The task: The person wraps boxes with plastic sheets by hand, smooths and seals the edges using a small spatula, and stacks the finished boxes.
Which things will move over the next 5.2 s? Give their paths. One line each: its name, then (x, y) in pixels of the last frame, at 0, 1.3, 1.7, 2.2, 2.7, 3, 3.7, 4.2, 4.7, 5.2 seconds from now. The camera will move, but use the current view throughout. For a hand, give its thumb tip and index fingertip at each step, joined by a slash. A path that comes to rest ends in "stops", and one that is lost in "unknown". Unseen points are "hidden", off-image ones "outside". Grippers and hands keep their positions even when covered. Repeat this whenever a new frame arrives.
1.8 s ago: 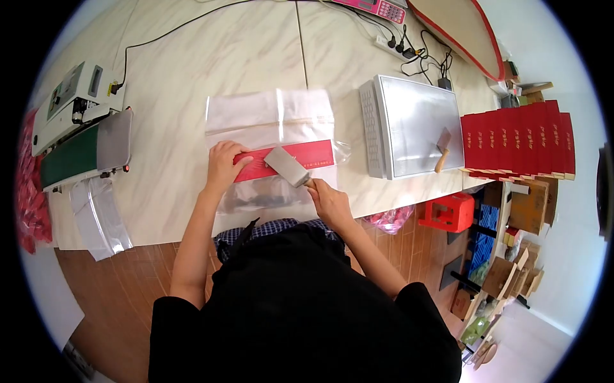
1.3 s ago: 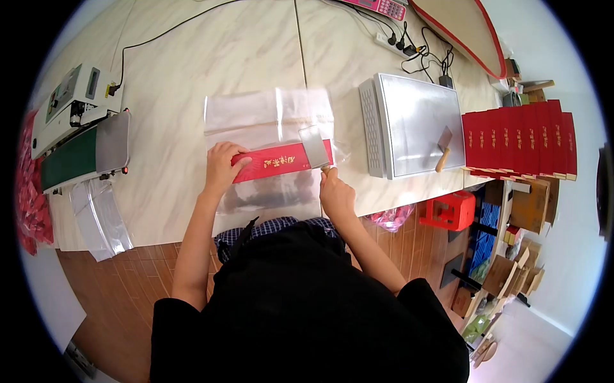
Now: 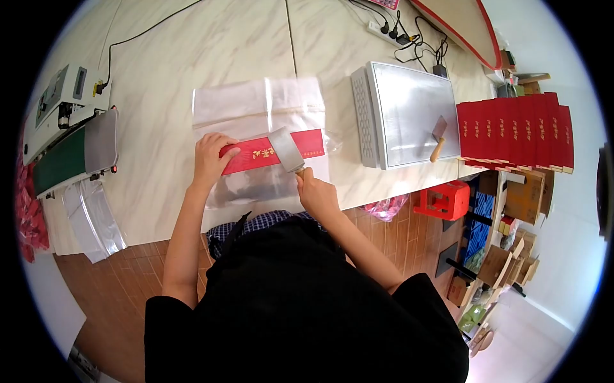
long red box with yellow ends in clear film: (272, 151) (268, 152) (269, 152) (265, 151) (259, 147) (258, 144) (262, 152) (266, 152) stops
metal spatula with wooden handle: (294, 162) (353, 133) (408, 144) stops
metal spatula with wooden handle: (438, 137) (438, 137) (438, 137) (438, 131) (247, 170) (234, 167) (253, 126) (263, 170) (270, 157) (291, 151)
left hand: (238, 150)/(233, 143) (197, 160)/(208, 159) (201, 158)/(210, 159) (202, 161)/(209, 164) stops
right hand: (296, 178)/(306, 178) (351, 147)/(354, 150) (416, 149)/(417, 153) (439, 133)/(439, 131) (275, 167)/(271, 157) (258, 165)/(255, 157) (271, 134)/(274, 128) (283, 176)/(283, 168) (288, 166)/(288, 156) (300, 165)/(305, 160)

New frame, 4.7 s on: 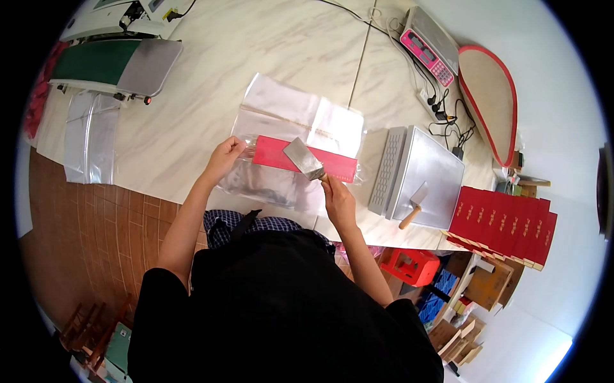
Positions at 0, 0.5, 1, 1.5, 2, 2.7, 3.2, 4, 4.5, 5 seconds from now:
metal spatula with wooden handle: (314, 169) (332, 173) (289, 170) (258, 163) (314, 140) (431, 210) stops
left hand: (243, 142)/(243, 150) (242, 144)/(244, 152) (243, 147)/(246, 154) (237, 147)/(245, 150) (232, 144)/(244, 149) (247, 145)/(248, 148) (235, 131)/(237, 135) (246, 132)/(245, 136) (243, 128)/(241, 133) (200, 135)/(209, 139)
right hand: (323, 184)/(326, 176) (333, 188)/(336, 185) (289, 186)/(296, 187) (259, 182)/(268, 182) (319, 162)/(323, 159) (429, 213)/(434, 214) (359, 175)/(348, 177) (349, 172)/(340, 179) (350, 175)/(342, 183) (300, 166)/(322, 138)

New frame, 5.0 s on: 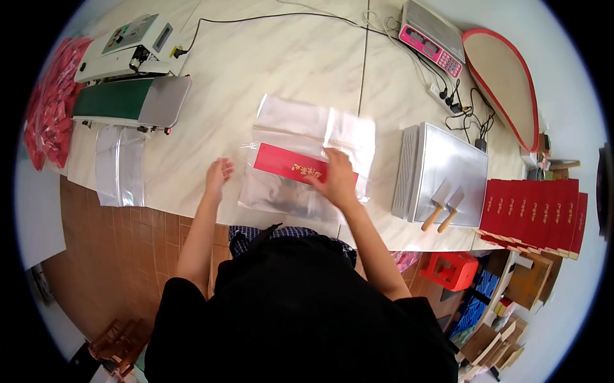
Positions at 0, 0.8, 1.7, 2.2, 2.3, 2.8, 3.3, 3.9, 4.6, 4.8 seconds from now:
long red box with yellow ends in clear film: (305, 168) (284, 163) (302, 165) (292, 163) (292, 163) (294, 164) (292, 162) (290, 164) (286, 164) (286, 161)
metal spatula with wooden handle: (436, 203) (436, 203) (438, 197) (352, 207) (351, 205) (339, 199) (327, 192) (323, 190) (334, 211) (324, 205)
left hand: (219, 157)/(228, 160) (236, 142)/(262, 129) (322, 179)/(309, 177) (296, 162)/(285, 164) (296, 162)/(285, 164) (300, 181)/(299, 173) (281, 179)/(279, 174) (288, 162)/(283, 159) (287, 158)/(283, 157) (287, 156)/(285, 153)
right hand: (309, 176)/(326, 147) (294, 187)/(316, 159) (436, 205)/(438, 208) (370, 226)/(376, 216) (368, 224)/(373, 213) (350, 217)/(353, 210) (339, 209)/(342, 202) (339, 210)/(339, 195) (355, 225)/(357, 211) (343, 221)/(344, 207)

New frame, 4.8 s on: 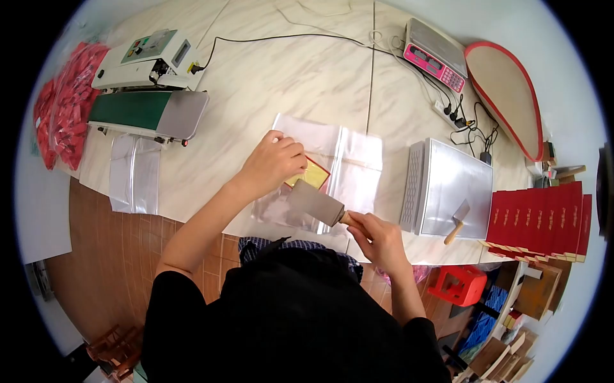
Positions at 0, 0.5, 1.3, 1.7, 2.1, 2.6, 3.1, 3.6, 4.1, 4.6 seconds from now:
long red box with yellow ends in clear film: (298, 173) (299, 174) (303, 177) (302, 175) (296, 173) (333, 166) (342, 176) (291, 175) (309, 178) (297, 172)
metal spatula with wooden handle: (334, 213) (338, 195) (339, 193) (346, 198) (441, 192) (441, 203) stops
metal spatula with wooden handle: (458, 221) (458, 221) (458, 221) (458, 221) (458, 221) (458, 221) (458, 221) (458, 221) (461, 221) (464, 211)
left hand: (300, 168)/(298, 166) (297, 167)/(296, 160) (304, 173)/(301, 172) (291, 159)/(295, 144) (280, 185)/(275, 139) (331, 181)/(306, 151) (309, 178)/(310, 159) (253, 177)/(252, 151) (281, 161)/(283, 156) (318, 195)/(306, 191)
right hand: (351, 229)/(352, 215) (356, 212)/(359, 200) (354, 206)/(355, 200) (362, 214)/(363, 203) (440, 201)/(439, 200) (363, 202)/(375, 188) (335, 204)/(367, 190) (304, 201)/(321, 167) (457, 226)/(466, 229) (457, 224)/(461, 223)

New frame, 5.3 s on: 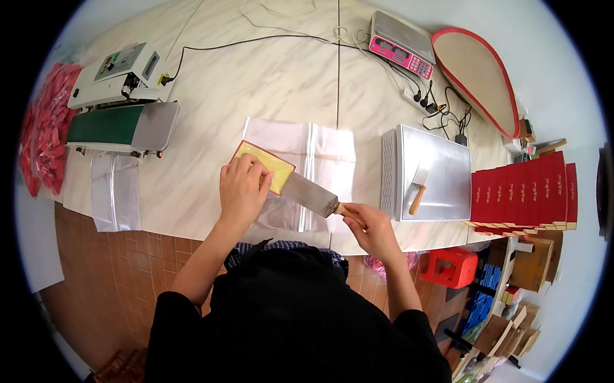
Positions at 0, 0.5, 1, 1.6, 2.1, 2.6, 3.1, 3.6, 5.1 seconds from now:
metal spatula with wooden handle: (326, 203) (309, 191) (305, 183) (326, 196) (310, 171) (287, 177) (280, 183) (280, 184) (283, 187)
left hand: (269, 175)/(263, 174) (258, 169)/(260, 166) (259, 171)/(262, 168) (257, 171)/(258, 168) (252, 178)/(254, 172) (229, 180)/(240, 153) (259, 189)/(262, 176) (266, 174)/(261, 172) (264, 156)/(264, 154)
right hand: (345, 218)/(347, 207) (329, 206)/(331, 193) (325, 197)/(326, 184) (347, 209)/(349, 196) (328, 189)/(332, 176) (306, 195)/(307, 181) (299, 196)/(301, 184) (301, 193)/(299, 186) (308, 195)/(306, 186)

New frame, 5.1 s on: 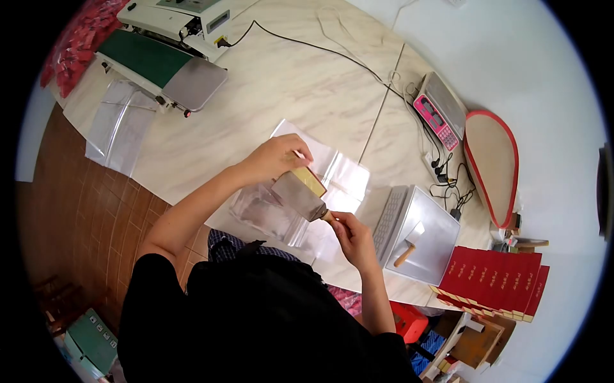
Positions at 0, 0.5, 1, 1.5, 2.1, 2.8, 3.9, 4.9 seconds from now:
metal spatula with wooden handle: (313, 207) (324, 210) (337, 228) (313, 194) (306, 190) (311, 196) (315, 197) (417, 263)
left hand: (307, 170)/(305, 168) (268, 145)/(288, 142) (262, 141)/(283, 143) (255, 140)/(284, 145) (256, 140)/(280, 145) (256, 139)/(275, 145) (257, 139)/(274, 146) (293, 177)/(282, 141)
right hand: (333, 223)/(332, 214) (338, 229)/(341, 218) (354, 247)/(354, 237) (327, 214)/(330, 204) (318, 210)/(321, 196) (322, 215)/(328, 202) (325, 214)/(331, 208) (415, 264)/(418, 268)

